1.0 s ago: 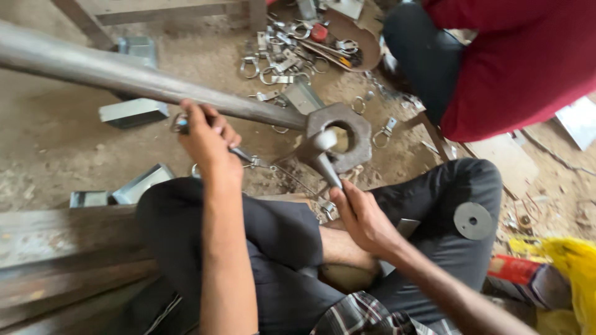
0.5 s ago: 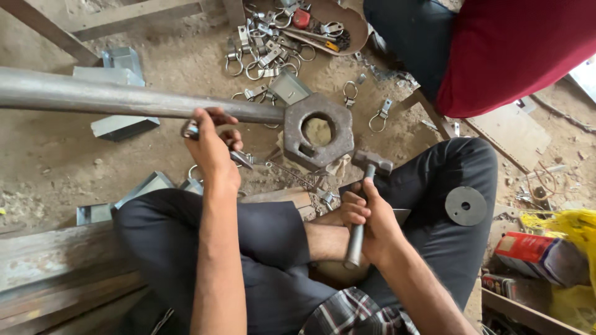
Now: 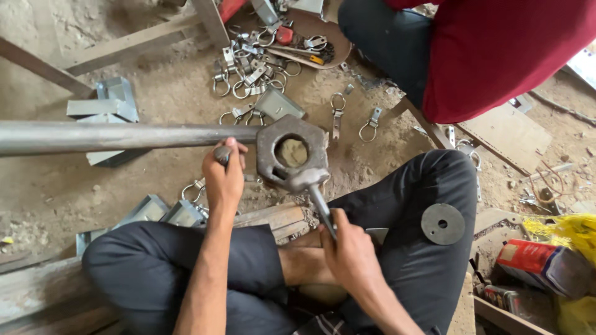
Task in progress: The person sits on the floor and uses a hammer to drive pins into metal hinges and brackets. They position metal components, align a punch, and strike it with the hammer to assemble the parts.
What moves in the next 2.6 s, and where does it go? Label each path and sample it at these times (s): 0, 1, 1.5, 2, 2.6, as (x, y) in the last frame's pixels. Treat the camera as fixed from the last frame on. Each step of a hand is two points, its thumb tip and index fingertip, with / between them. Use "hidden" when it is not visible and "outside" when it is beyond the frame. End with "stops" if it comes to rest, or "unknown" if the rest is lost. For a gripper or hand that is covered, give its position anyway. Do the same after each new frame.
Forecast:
metal-handled hammer: (318, 202) (306, 214) stops
steel punch: (223, 155) hidden hidden hidden (286, 127)
metal ring hinge with long strap: (337, 115) (337, 115) (333, 119) (335, 118) (343, 88)
left hand: (233, 139)/(245, 153) (293, 127)/(296, 120) (298, 134)/(300, 127) (296, 130)/(297, 124) (288, 114)/(286, 104)
right hand: (322, 228)/(330, 218) (347, 115)/(351, 112) (329, 119)/(335, 113) (333, 115)/(339, 121) (368, 95)/(366, 104)

